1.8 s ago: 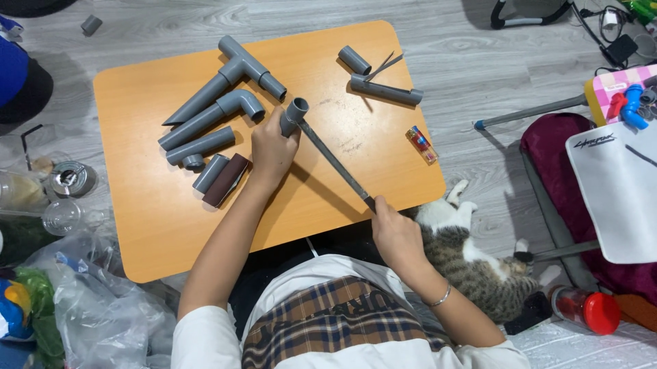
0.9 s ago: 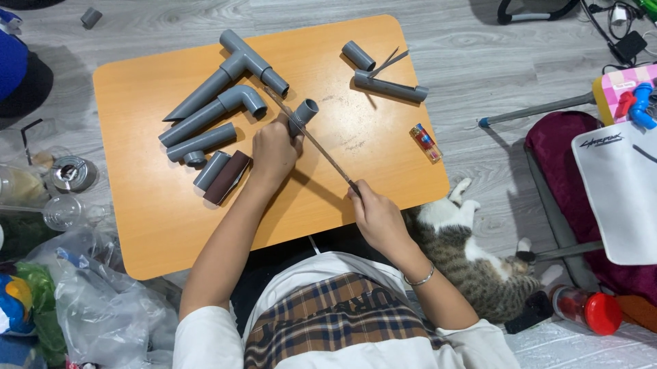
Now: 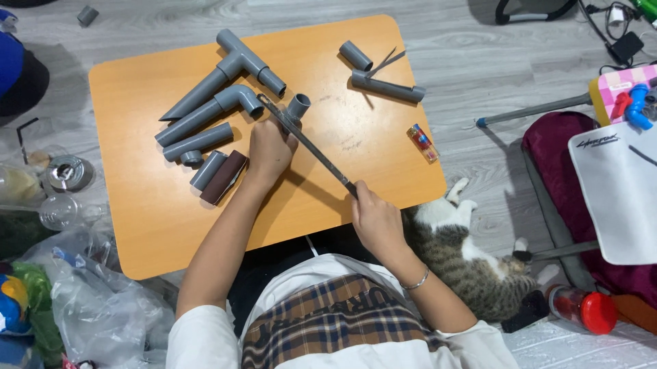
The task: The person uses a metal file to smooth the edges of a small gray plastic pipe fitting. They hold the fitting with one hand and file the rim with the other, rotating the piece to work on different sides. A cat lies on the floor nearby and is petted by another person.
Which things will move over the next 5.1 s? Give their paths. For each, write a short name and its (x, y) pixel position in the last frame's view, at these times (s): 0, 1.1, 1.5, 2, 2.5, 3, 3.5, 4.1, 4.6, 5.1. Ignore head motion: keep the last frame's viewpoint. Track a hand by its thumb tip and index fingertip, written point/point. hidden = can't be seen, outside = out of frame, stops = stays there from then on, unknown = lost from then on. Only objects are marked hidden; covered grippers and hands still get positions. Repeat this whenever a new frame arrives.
short gray plastic pipe: (294, 112) (296, 116) (294, 114) (309, 122) (336, 148) (323, 149) (322, 150) (325, 152) (329, 154) (327, 158)
long thin metal blade with black handle: (313, 150) (323, 144) (309, 133) (319, 129) (327, 112) (320, 125) (320, 131) (322, 135) stops
left hand: (291, 135)/(288, 133) (295, 133)/(285, 115) (294, 132)/(287, 120) (316, 143)/(311, 131) (332, 155)/(328, 144) (320, 154)/(315, 141) (319, 155)/(313, 145) (324, 160)/(317, 147) (329, 160)/(320, 150) (329, 162)/(319, 148)
right hand: (356, 199)/(355, 193) (365, 195)/(364, 189) (339, 190)/(344, 177) (352, 190)/(354, 179) (358, 181)/(359, 175) (345, 186)/(342, 180) (339, 191)/(339, 184) (340, 193)/(338, 189) (344, 192)/(343, 185) (343, 195)/(345, 189)

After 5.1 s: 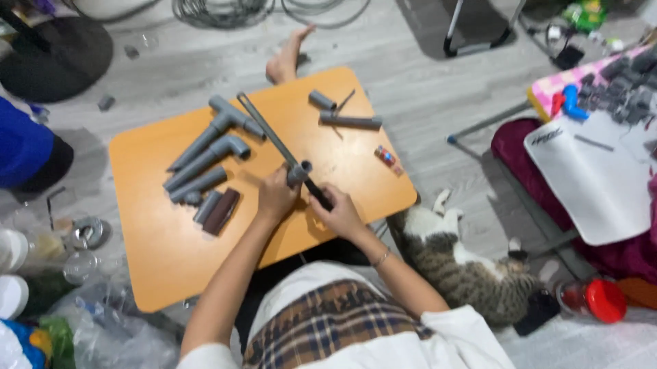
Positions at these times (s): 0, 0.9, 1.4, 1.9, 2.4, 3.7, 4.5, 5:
short gray plastic pipe: (298, 173) (301, 168) (297, 159) (283, 145) (277, 143) (276, 140) (286, 147) (276, 138)
long thin metal blade with black handle: (284, 151) (286, 144) (277, 140) (270, 138) stops
left hand: (300, 176)/(290, 165) (302, 172)/(293, 163) (298, 163)/(288, 155) (287, 152)/(276, 139) (283, 146)/(274, 146) (282, 151)/(274, 140) (288, 157)/(278, 153) (277, 152)/(269, 144)
right hand: (310, 198)/(312, 192) (312, 192)/(310, 187) (312, 187)/(309, 176) (311, 185)/(308, 171) (299, 173)/(297, 159) (304, 176)/(312, 172) (312, 178)/(314, 175) (312, 182)/(313, 179)

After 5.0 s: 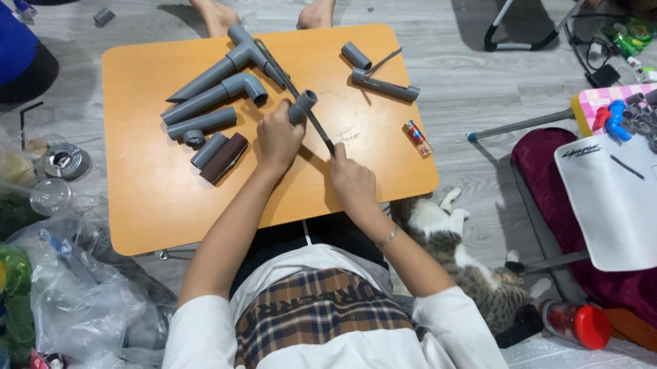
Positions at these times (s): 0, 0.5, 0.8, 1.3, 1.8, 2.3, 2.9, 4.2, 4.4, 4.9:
short gray plastic pipe: (301, 107) (304, 113) (290, 105) (303, 110) (297, 105) (314, 122) (318, 125) (317, 122) (319, 127) (322, 131)
left hand: (300, 121)/(292, 111) (305, 121)/(301, 117) (291, 121)/(289, 123) (306, 122)/(302, 123) (302, 119)/(298, 121) (315, 132)/(309, 121) (317, 135)/(308, 131) (319, 133)/(309, 130) (324, 136)/(314, 139) (324, 139)/(316, 145)
right hand: (336, 161)/(337, 158) (324, 155)/(333, 147) (326, 160)/(330, 150) (333, 156)/(334, 149) (333, 161)/(334, 152) (331, 151)/(333, 142) (329, 149)/(332, 137) (334, 146)/(334, 137) (340, 148)/(336, 141) (342, 152)/(338, 148)

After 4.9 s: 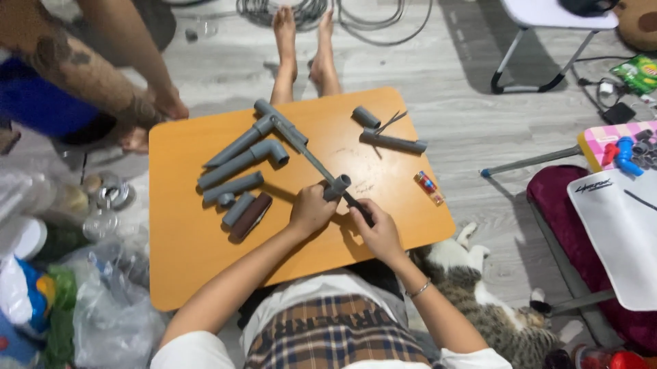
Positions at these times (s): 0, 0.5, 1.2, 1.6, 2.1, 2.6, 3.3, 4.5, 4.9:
short gray plastic pipe: (336, 188) (335, 192) (331, 193) (312, 180) (332, 187) (317, 176) (334, 194) (307, 187) (307, 183)
long thin metal blade with black handle: (322, 170) (320, 174) (333, 192) (326, 196) (333, 178) (322, 183) (323, 163) (306, 179) (306, 178)
left hand: (337, 195)/(330, 200) (336, 199)/(327, 203) (332, 205)/(323, 204) (315, 189)/(306, 189) (341, 202)/(336, 194) (316, 189)/(316, 181) (335, 204)/(328, 195) (313, 175)/(310, 187) (313, 180)/(305, 195)
right hand: (353, 209)/(350, 204) (353, 209)/(350, 203) (362, 246)/(355, 252) (358, 245)/(354, 257) (357, 230)/(353, 241) (349, 234)/(347, 250) (346, 212)/(340, 226) (335, 230)/(327, 245) (339, 225)/(334, 239)

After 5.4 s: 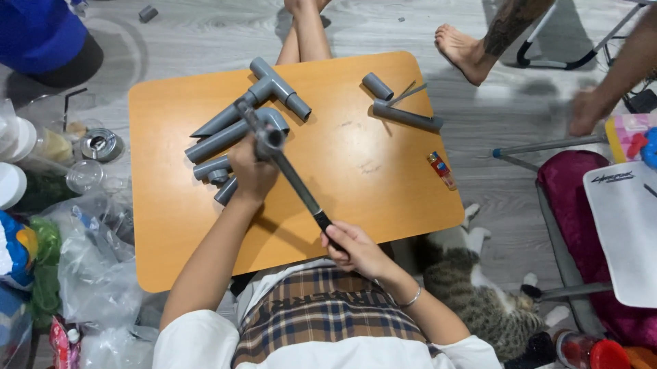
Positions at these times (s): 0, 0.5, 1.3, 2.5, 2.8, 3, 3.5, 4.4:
short gray plastic pipe: (268, 144) (305, 165) (293, 146) (322, 177) (330, 182) (324, 188) (331, 176) (354, 177)
long thin metal blade with black handle: (292, 175) (304, 159) (291, 136) (299, 144) (311, 141) (291, 155) (325, 151) (352, 153)
left hand: (275, 134)/(273, 151) (303, 162)/(302, 167) (303, 155)/(293, 153) (327, 188)/(313, 192) (335, 192)/(313, 195) (331, 201)/(318, 205) (331, 187)/(323, 172) (350, 188)/(349, 174)
right hand: (331, 226)/(324, 243) (336, 220)/(326, 235) (335, 199)/(326, 213) (343, 199)/(338, 217) (350, 205)/(342, 224) (350, 209)/(343, 231) (353, 201)/(355, 195) (363, 205)/(372, 209)

